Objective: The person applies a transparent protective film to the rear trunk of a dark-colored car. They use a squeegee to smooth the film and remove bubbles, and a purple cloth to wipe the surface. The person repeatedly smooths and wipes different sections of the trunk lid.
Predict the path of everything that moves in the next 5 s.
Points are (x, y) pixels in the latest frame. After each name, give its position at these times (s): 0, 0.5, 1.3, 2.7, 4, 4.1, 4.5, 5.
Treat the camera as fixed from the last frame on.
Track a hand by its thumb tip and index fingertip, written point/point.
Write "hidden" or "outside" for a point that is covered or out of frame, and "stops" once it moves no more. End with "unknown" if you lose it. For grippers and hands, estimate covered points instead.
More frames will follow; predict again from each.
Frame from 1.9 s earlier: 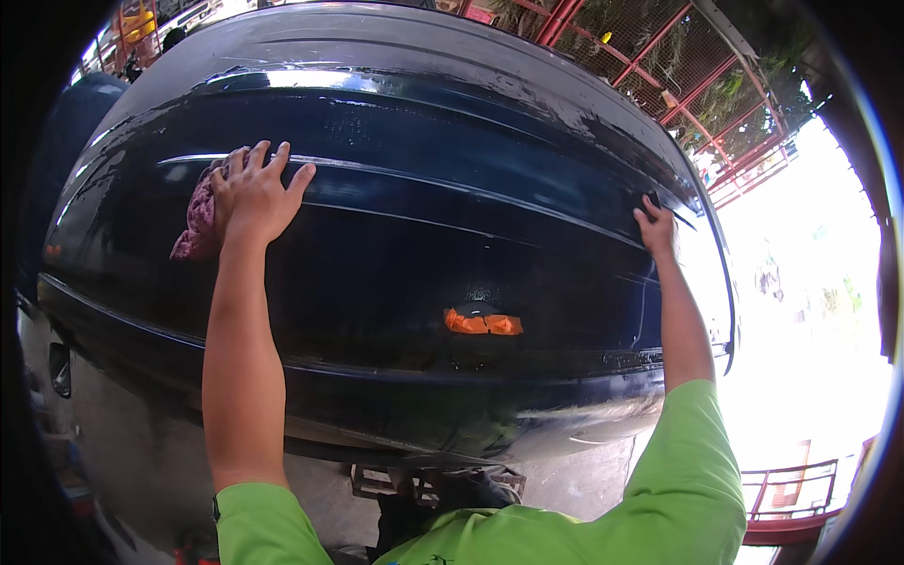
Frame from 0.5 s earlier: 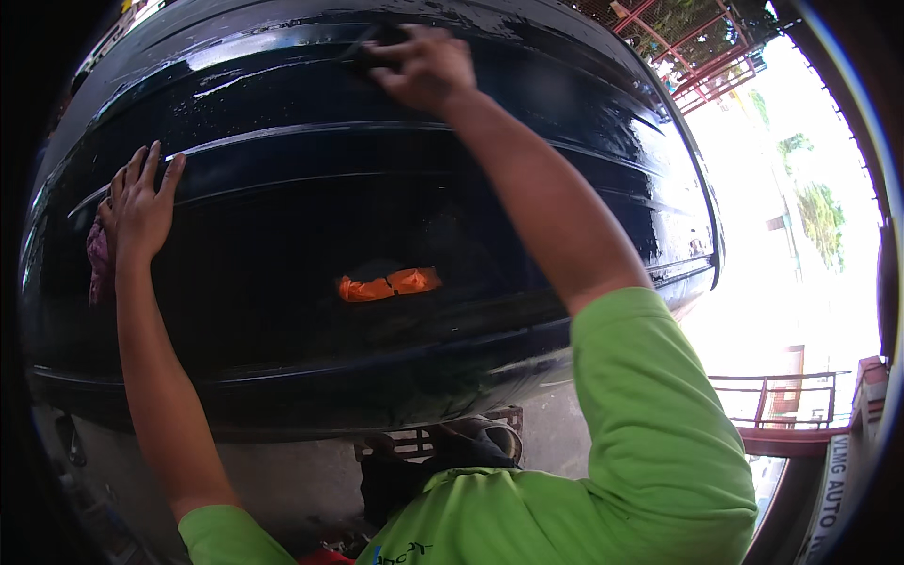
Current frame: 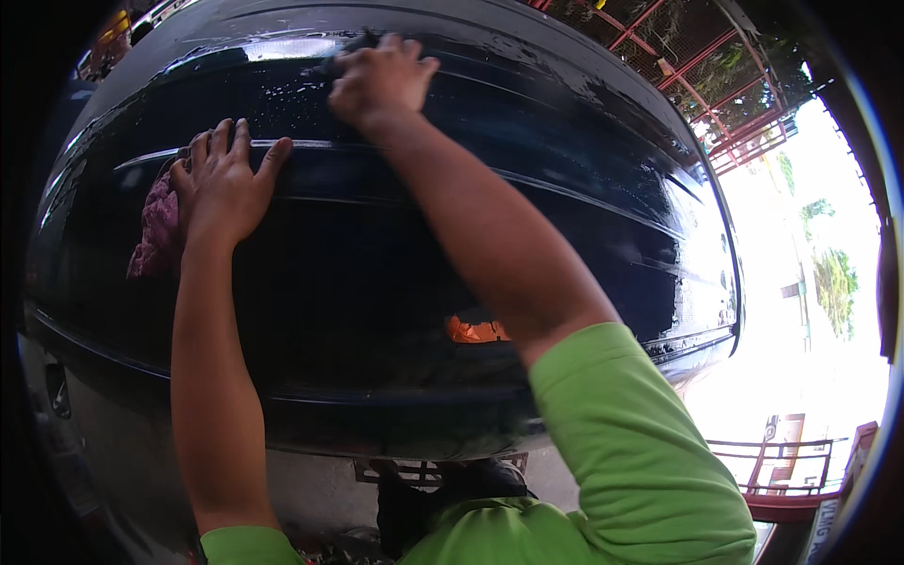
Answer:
purple cloth: (158, 223) (168, 226) (170, 228) (174, 225) (188, 227) (185, 224) (198, 193) (179, 192)
black rectangular squeegee block: (356, 54) (639, 148) (601, 120) (646, 168) (302, 82) (345, 74) (300, 74) (248, 79)
dark gray sandpaper sheet: (356, 54) (639, 148) (601, 120) (646, 168) (302, 82) (345, 74) (300, 74) (248, 79)
left hand: (281, 143)/(234, 122) (286, 143)/(242, 123) (286, 145)/(246, 125) (268, 150)/(250, 130) (252, 154)/(246, 143) (250, 152)/(244, 139) (219, 230)/(187, 180) (179, 233)/(159, 190)
right hand: (358, 89)/(363, 69) (624, 171)/(622, 141) (598, 149)/(587, 119) (621, 173)/(631, 158) (309, 91)/(316, 68) (341, 91)/(348, 67) (540, 128)/(553, 110) (409, 100)/(417, 77)

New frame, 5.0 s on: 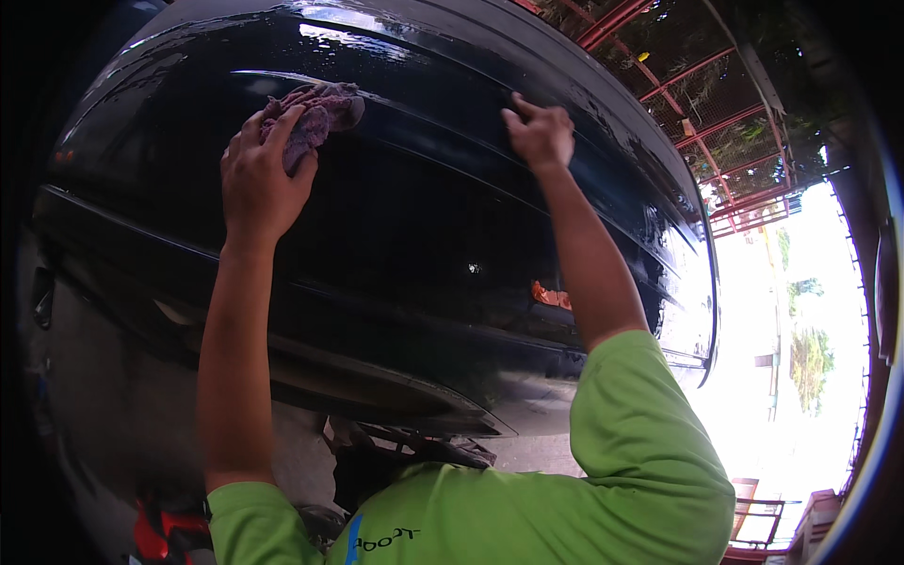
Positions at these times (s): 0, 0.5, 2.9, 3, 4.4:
purple cloth: (316, 116) (312, 118) (295, 112) stops
black rectangular squeegee block: (380, 46) (333, 35) (312, 57) (303, 55) (567, 161)
dark gray sandpaper sheet: (380, 46) (333, 35) (312, 57) (303, 55) (567, 161)
left hand: (299, 152)/(296, 105) (305, 149)/(301, 102) (278, 134)/(267, 97) (277, 138)/(266, 104) (281, 135)/(268, 105)
right hand: (507, 115)/(515, 99) (322, 50)/(334, 36) (381, 95)/(355, 74) (332, 87)/(309, 68) (577, 192)/(562, 168)

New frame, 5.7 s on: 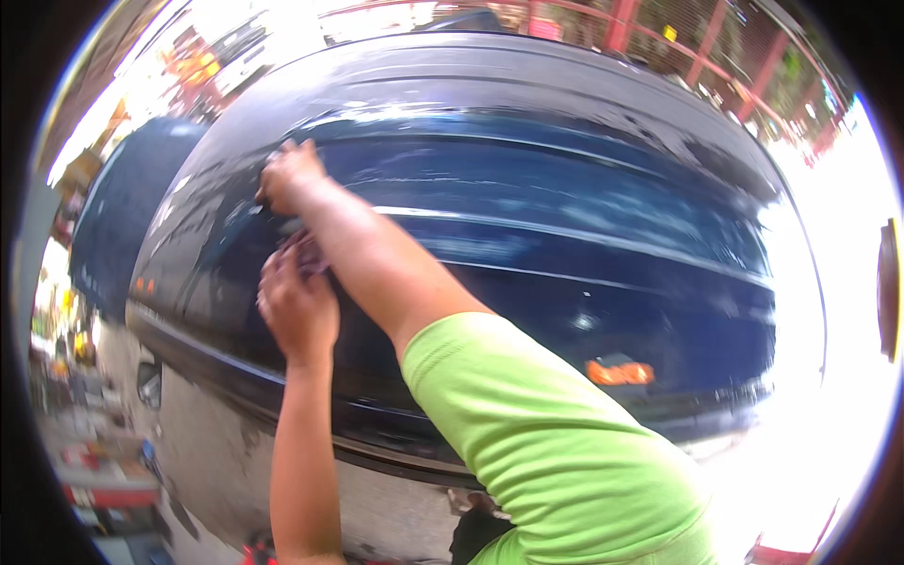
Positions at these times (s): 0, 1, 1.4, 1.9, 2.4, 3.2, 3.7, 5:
purple cloth: (307, 254) (292, 257) (251, 267) (234, 281) (231, 303) stops
black rectangular squeegee block: (268, 186) (292, 166) (362, 147) (476, 130) (592, 131) (576, 139) (351, 136) (516, 140)
dark gray sandpaper sheet: (268, 186) (292, 166) (362, 147) (476, 130) (592, 131) (576, 139) (351, 136) (516, 140)
left hand: (309, 270)/(294, 246) (327, 249)/(316, 228) (270, 288)/(254, 259) (255, 298)/(240, 272) (237, 330)/(220, 300) (234, 334)/(222, 305) (229, 335)/(219, 305) (237, 333)/(225, 304)
right hand: (281, 205)/(274, 197) (307, 170)/(314, 164) (601, 175)/(602, 152) (359, 102)/(354, 94) (585, 159)/(572, 136) (573, 158)/(553, 135) (362, 151)/(357, 138) (502, 150)/(510, 129)

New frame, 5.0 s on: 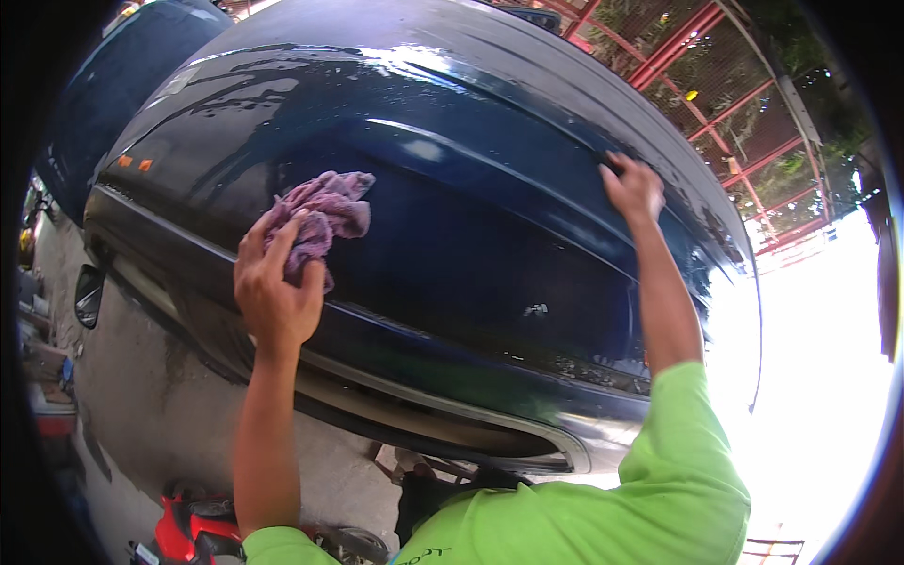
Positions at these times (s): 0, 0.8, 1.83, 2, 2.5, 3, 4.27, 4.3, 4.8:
purple cloth: (322, 216) (320, 218) (313, 221) (306, 219) (308, 222) (305, 216) (312, 224) (310, 224) (284, 205)
black rectangular squeegee block: (612, 165) (639, 189) (395, 73) (432, 93) (607, 170) (617, 179) (384, 85) (371, 77) (684, 243)
dark gray sandpaper sheet: (612, 165) (639, 189) (395, 73) (432, 93) (607, 170) (617, 179) (384, 85) (371, 77) (684, 243)
left hand: (306, 258)/(300, 215) (303, 259)/(299, 218) (295, 263)/(289, 219) (290, 260)/(284, 216) (291, 263)/(287, 219) (292, 253)/(286, 215) (300, 262)/(291, 222) (297, 260)/(289, 220) (268, 235)/(258, 205)
right hand: (600, 168)/(607, 153) (623, 188)/(632, 174) (394, 84)/(398, 75) (444, 108)/(445, 93) (590, 174)/(596, 159) (606, 183)/(611, 169) (419, 105)/(421, 90) (388, 97)/(389, 83) (672, 242)/(683, 230)

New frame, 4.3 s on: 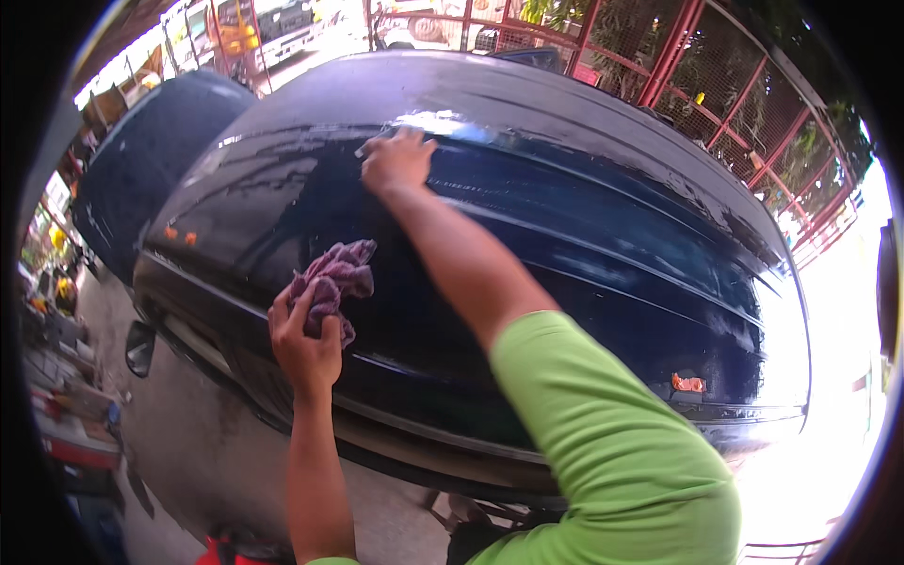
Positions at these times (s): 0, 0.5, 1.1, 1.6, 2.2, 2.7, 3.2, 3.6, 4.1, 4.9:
purple cloth: (335, 282) (314, 267) (592, 282) (575, 308) stops
black rectangular squeegee block: (374, 145) (703, 250) (650, 274) (699, 319) (803, 315) (763, 278) (520, 148) (372, 131) (675, 223) (777, 302)
dark gray sandpaper sheet: (374, 145) (703, 250) (647, 269) (708, 302) (432, 259) (406, 299) (489, 317) (464, 335) (453, 308) (411, 305)
left hand: (325, 314)/(315, 280) (301, 294)/(290, 269) (627, 317)/(614, 291) (704, 328)/(696, 324) (428, 306)/(410, 292) (385, 325)/(372, 304) (458, 338)/(440, 313) (465, 340)/(442, 315) (423, 322)/(412, 304) (393, 324)/(386, 306)
right hand: (392, 162)/(392, 149) (691, 251)/(701, 237) (641, 286)/(654, 263) (723, 302)/(704, 291) (795, 324)/(806, 312) (761, 291)/(765, 272) (519, 170)/(525, 160) (370, 152)/(370, 148) (681, 249)/(677, 213) (774, 319)/(781, 309)

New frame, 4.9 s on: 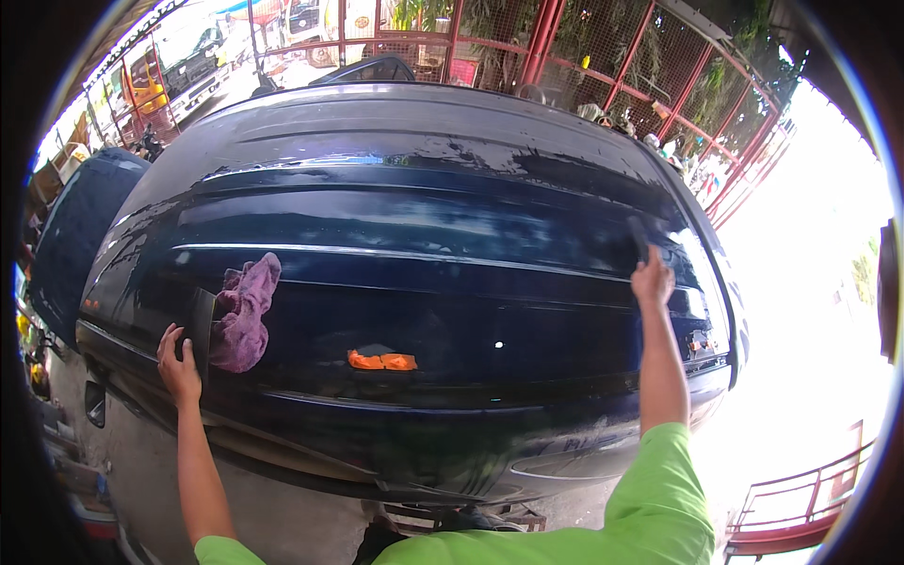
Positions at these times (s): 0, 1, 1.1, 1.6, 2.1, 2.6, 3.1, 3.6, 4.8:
purple cloth: (244, 315) (244, 315) (244, 315) (244, 315) (245, 308) (245, 303) (245, 306) (246, 306) (225, 313)
black rectangular squeegee block: (640, 242) (151, 228) (153, 228) (440, 255) (610, 351) (598, 362) (597, 375) (598, 382) (598, 390)
dark gray sandpaper sheet: (195, 328) (195, 341) (207, 336) (214, 315) (196, 325) (198, 323) (201, 321) (201, 320) hidden
left hand: (183, 342)/(179, 330) (203, 347)/(197, 328) (202, 348)/(199, 329) (198, 328)/(198, 325) (246, 328)/(214, 301) (243, 336)/(216, 313) (235, 350)/(212, 326) (234, 355)/(213, 331) (210, 362)/(189, 343)
right hand: (642, 263)/(650, 249) (160, 238)/(162, 234) (166, 235)/(168, 225) (457, 279)/(452, 245) (610, 372)/(626, 352) (600, 387)/(617, 366) (601, 400)/(616, 380) (604, 405)/(620, 384) (601, 417)/(622, 391)

